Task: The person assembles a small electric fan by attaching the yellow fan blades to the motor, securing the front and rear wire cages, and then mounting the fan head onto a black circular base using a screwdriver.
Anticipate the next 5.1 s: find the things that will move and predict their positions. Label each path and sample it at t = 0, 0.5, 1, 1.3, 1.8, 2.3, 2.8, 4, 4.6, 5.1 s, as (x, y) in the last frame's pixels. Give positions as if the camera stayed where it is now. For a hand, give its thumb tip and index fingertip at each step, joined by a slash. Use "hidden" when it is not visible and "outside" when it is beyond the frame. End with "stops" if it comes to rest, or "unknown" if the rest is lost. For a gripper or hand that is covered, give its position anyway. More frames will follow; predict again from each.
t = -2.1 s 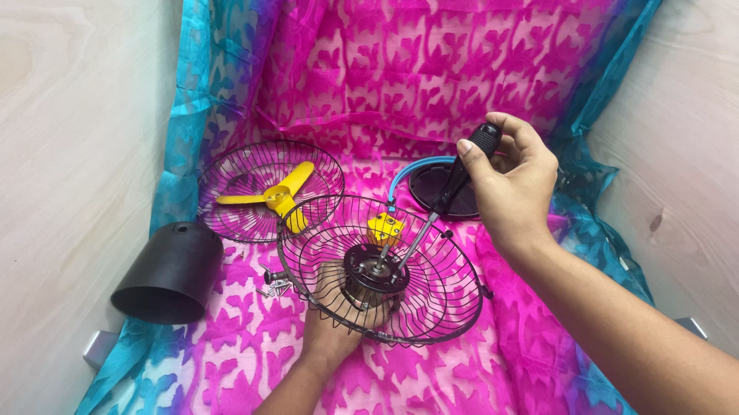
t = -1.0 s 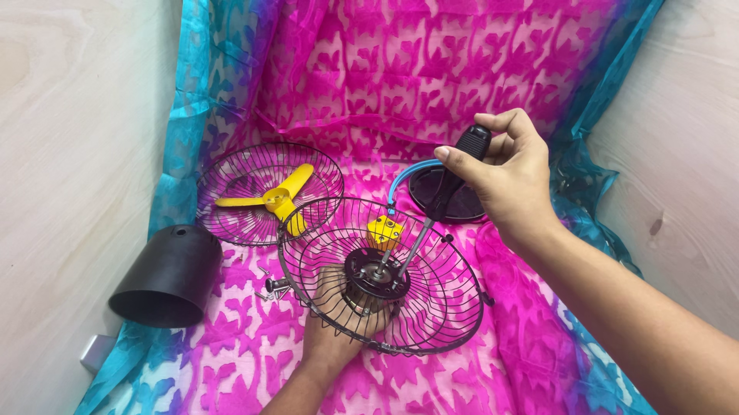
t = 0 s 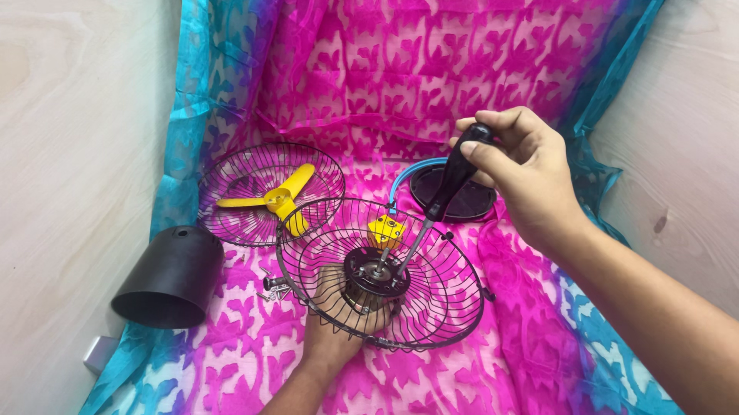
left hand: (383, 300)/(382, 288) (398, 300)/(364, 283) (388, 304)/(388, 288) (389, 303)/(388, 287) (396, 300)/(361, 279) (382, 306)/(378, 293) (389, 301)/(354, 285) (395, 309)/(355, 277) (397, 306)/(355, 274) (399, 308)/(363, 281)
right hand: (471, 144)/(478, 120) (459, 143)/(490, 133) (463, 137)/(486, 123) (464, 139)/(480, 122) (460, 144)/(492, 136) (462, 146)/(473, 116) (469, 141)/(478, 114) (455, 148)/(478, 114) (451, 151)/(470, 117) (438, 142)/(474, 122)

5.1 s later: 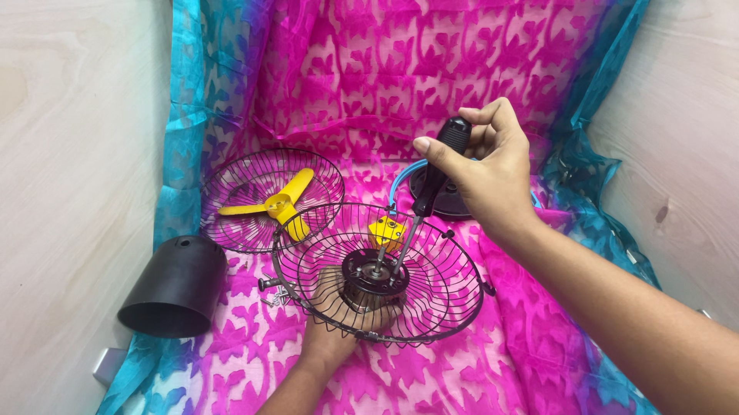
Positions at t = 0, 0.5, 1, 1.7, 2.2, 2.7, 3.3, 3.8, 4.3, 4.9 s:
black-handled screwdriver: (428, 195) (499, 175) (529, 247) (480, 267) (462, 272) stops
rear wire cage with motor: (376, 277) (377, 275) (363, 276) (358, 283) (370, 279) (377, 264) (380, 264) (384, 255) (377, 254) (371, 254)
left hand: (395, 309)/(360, 283) (393, 305)/(353, 284) (388, 304)/(352, 288) (389, 311)/(341, 278) (349, 322)/(308, 287) (309, 303)/(306, 300) (272, 307)/(289, 286) (293, 302)/(290, 283) (390, 298)/(367, 253) (315, 303)/(318, 276)
right hand: (425, 142)/(460, 119) (546, 129)/(579, 127) (570, 238)/(604, 257) (509, 247)/(497, 251) (465, 276)/(451, 261) (472, 269)/(465, 249) (473, 272)/(470, 254) (469, 274)/(467, 259) (463, 261)/(447, 252) (456, 255)/(452, 245)

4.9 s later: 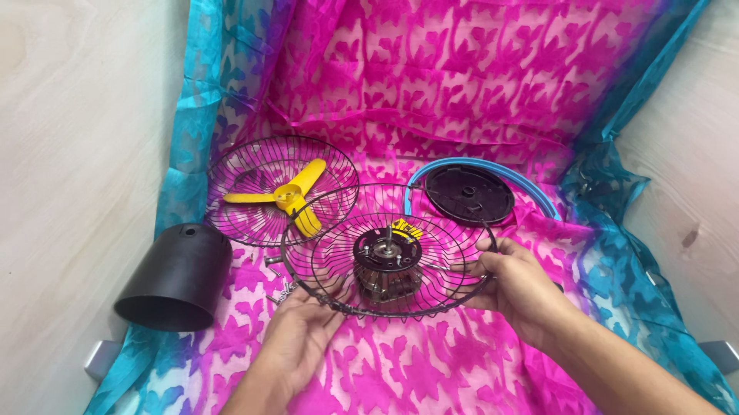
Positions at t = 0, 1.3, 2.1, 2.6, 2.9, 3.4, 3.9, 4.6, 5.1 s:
rear wire cage with motor: (388, 252) (396, 261) (394, 255) (404, 259) (400, 257) (398, 260) (402, 268) (404, 277) (401, 281)
yellow fan blades: (289, 197) (293, 193) (275, 148) (359, 135) (410, 197) (411, 226) (412, 235) (411, 247) (409, 258)
left hand: (328, 301)/(329, 271) (337, 269)/(341, 257) (333, 266)/(337, 253) (336, 274)/(338, 264) (324, 266)/(336, 264) (329, 271)/(337, 267) (333, 282)/(338, 268) (324, 296)/(330, 282) (323, 301)/(324, 277)
right hand: (477, 259)/(473, 248) (301, 208)/(309, 199) (299, 168)/(298, 160) (407, 154)/(396, 139) (465, 222)/(445, 203) (458, 287)/(431, 256) (412, 259)/(422, 216) (410, 270)/(406, 225) (407, 286)/(411, 238)

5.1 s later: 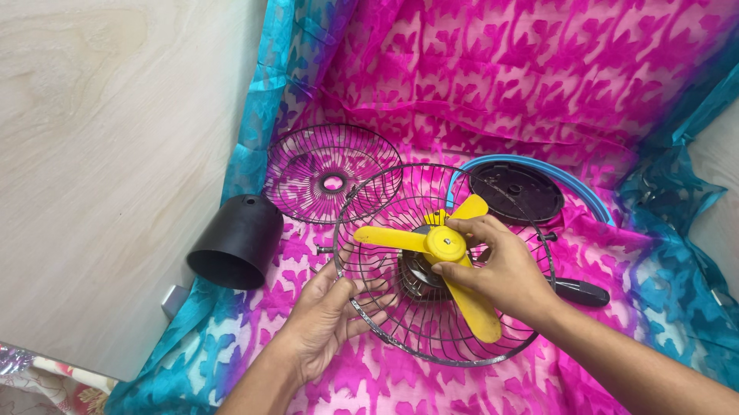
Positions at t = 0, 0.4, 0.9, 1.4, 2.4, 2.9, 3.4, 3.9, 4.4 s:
left hand: (359, 275)/(361, 254) (360, 276)/(358, 254) (352, 261)/(368, 264) (354, 266)/(360, 274) (346, 262)/(363, 261) (346, 252)/(368, 258) (347, 252)/(371, 261) (346, 248)/(367, 259) (343, 248)/(358, 252)
right hand: (441, 271)/(448, 225) (429, 270)/(459, 243) (442, 263)/(470, 242) (432, 266)/(464, 233) (423, 258)/(462, 240) (443, 270)/(465, 230) (429, 276)/(450, 220) (434, 275)/(433, 217) (431, 272)/(443, 224)

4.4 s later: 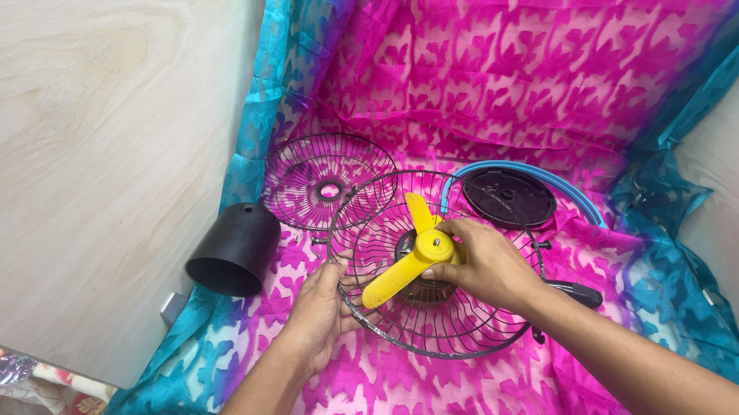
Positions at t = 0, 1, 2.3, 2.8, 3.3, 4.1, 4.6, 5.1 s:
yellow fan blades: (434, 247) (432, 249) (424, 244) (424, 244) (428, 251) (432, 252) (435, 257) (432, 262)
front wire cage: (330, 186) (330, 186) (330, 186) (330, 186) (330, 186) (330, 186) (351, 174) (429, 154)
left hand: (339, 255)/(355, 260) (337, 258)/(365, 268) (328, 243)/(342, 248) (327, 243)/(341, 248) (333, 250)/(350, 253) (330, 243)/(350, 249) (333, 243)/(348, 247) (331, 247)/(343, 243)
right hand: (426, 278)/(438, 231) (440, 276)/(427, 227) (452, 256)/(451, 241) (452, 241)/(452, 227) (406, 183)/(406, 171) (400, 180)/(394, 196) (423, 171)/(419, 162) (486, 131)/(488, 123)

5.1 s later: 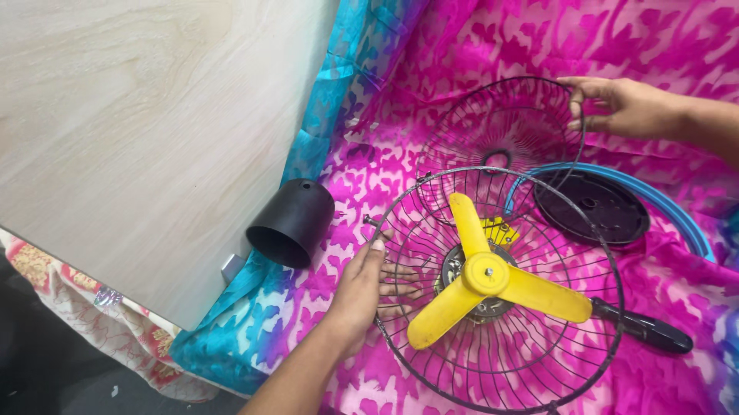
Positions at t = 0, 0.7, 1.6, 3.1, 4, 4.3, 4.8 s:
rear wire cage with motor: (485, 287) (482, 282) (478, 273) (476, 280) (478, 281) (483, 283) (487, 283)
yellow fan blades: (485, 274) (484, 268) (481, 254) (480, 254) (485, 257) (488, 257) (493, 258)
front wire cage: (501, 153) outside (673, 181) (496, 268) (500, 270) (502, 276) (507, 278)
left hand: (378, 241)/(392, 237) (381, 229)/(393, 227) (378, 223)/(392, 224) (368, 228)/(406, 235) (370, 224)/(405, 231) (376, 227)/(407, 227) (384, 233)/(395, 213)
right hand: (577, 131)/(581, 122) outside outside (635, 265)/(609, 267) (631, 269)/(604, 269) (622, 255)/(590, 264) (605, 256)/(596, 262)

